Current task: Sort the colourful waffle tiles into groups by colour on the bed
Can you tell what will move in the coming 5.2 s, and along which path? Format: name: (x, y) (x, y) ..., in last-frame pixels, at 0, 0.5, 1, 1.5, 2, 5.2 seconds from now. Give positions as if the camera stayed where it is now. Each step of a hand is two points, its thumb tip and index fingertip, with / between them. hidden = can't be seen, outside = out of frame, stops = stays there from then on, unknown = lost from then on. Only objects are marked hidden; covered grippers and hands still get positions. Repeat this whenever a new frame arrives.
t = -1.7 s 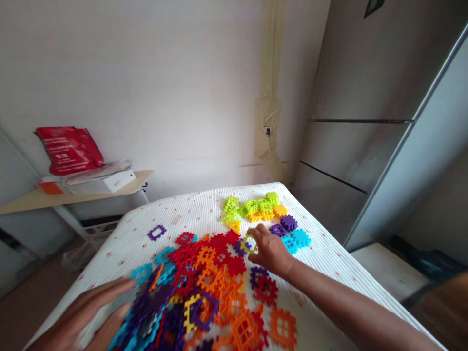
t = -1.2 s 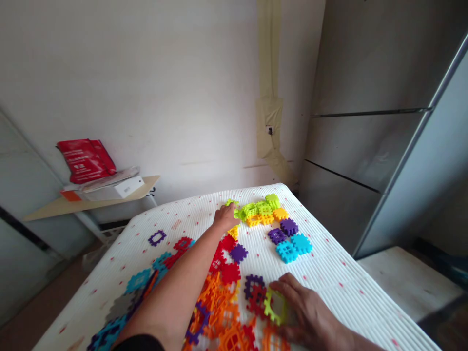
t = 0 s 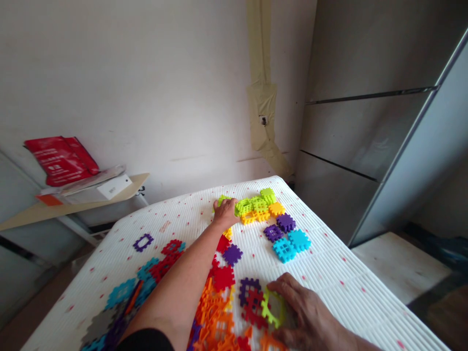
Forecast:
left hand: (238, 217)/(238, 204) (237, 216)/(239, 203) (236, 213)/(240, 196) (244, 210)/(249, 193) (244, 208)/(253, 190) unknown
right hand: (279, 338)/(267, 296) (281, 338)/(267, 296) (282, 340)/(267, 296) (282, 341)/(267, 298) (284, 346)/(266, 298) (226, 221)/(221, 214)

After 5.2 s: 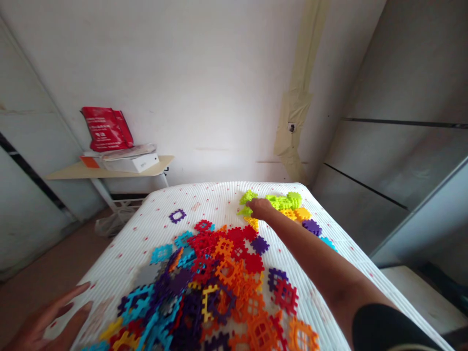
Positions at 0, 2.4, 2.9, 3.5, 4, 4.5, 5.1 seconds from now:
right hand: (253, 214)/(247, 207) (273, 221)/(268, 219) (255, 227)/(258, 219) (257, 223)/(254, 217) (258, 220)/(254, 216) (258, 218)/(253, 215) (289, 246)/(283, 246)

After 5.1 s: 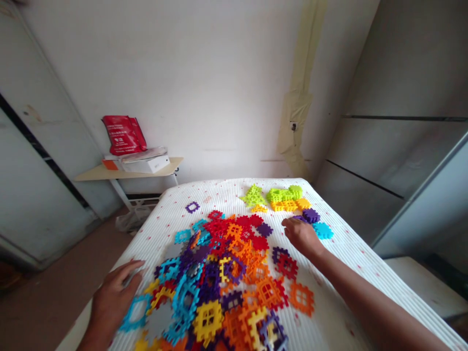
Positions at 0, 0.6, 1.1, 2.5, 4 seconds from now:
right hand: (289, 229)/(285, 229) (266, 210)/(262, 207) (265, 209)/(263, 207) (253, 197)/(250, 197) (308, 264)/(301, 264)

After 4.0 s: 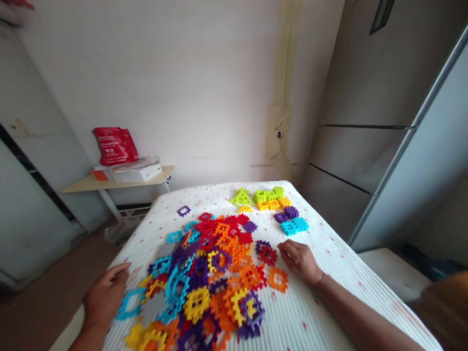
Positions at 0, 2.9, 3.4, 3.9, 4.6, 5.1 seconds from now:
right hand: (283, 250)/(278, 252) (266, 201)/(266, 201) (280, 199)/(276, 198) (276, 230)/(273, 230) (276, 247)/(273, 248) (275, 245)/(272, 248)

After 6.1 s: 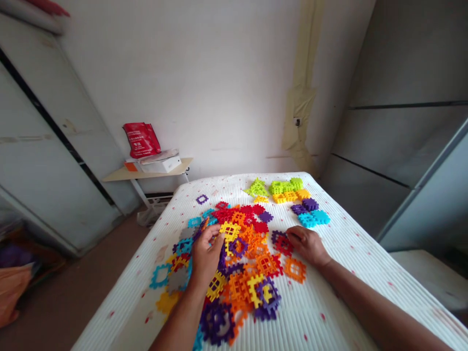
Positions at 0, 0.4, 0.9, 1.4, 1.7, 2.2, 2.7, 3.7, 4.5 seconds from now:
yellow square window tile: (230, 232) (240, 249) (248, 251) (291, 195) (288, 193) (288, 195) hidden hidden hidden
left hand: (221, 234)/(220, 230) (230, 250)/(236, 251) (239, 254)/(245, 256) (226, 244)/(231, 236) (225, 243)/(229, 236) (223, 243)/(229, 236) (207, 239)/(213, 236) (196, 238)/(203, 235) (214, 241)/(219, 231)
right hand: (285, 233)/(282, 237) (247, 250)/(249, 249) (247, 263)/(253, 255) (290, 198)/(294, 198) (287, 195)/(292, 196) (286, 195)/(290, 195) (276, 231)/(270, 232) (235, 259)/(234, 264) (230, 236)/(231, 241)

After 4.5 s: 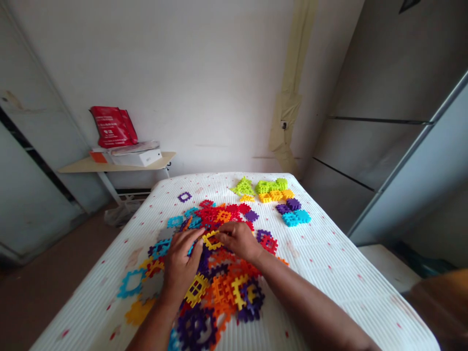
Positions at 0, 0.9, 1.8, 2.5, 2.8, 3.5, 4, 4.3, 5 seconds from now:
yellow square tile with round hole: (212, 240) (207, 237) (269, 200) (226, 239) (218, 251) (203, 235) (201, 235) (209, 232) (266, 198)
left hand: (200, 241)/(205, 231) (199, 236)/(197, 231) (196, 236)/(194, 230) (206, 241)/(210, 232) (212, 246)/(215, 243) (199, 238)/(195, 236) (201, 238)/(198, 230) (198, 237)/(193, 224) (197, 236)/(190, 225)
right hand: (217, 235)/(217, 241) (208, 250)/(210, 232) (268, 203)/(271, 203) (233, 230)/(239, 238) (219, 241)/(229, 248) (218, 243)/(216, 241) (203, 250)/(205, 235) (214, 241)/(217, 227) (263, 198)/(269, 198)

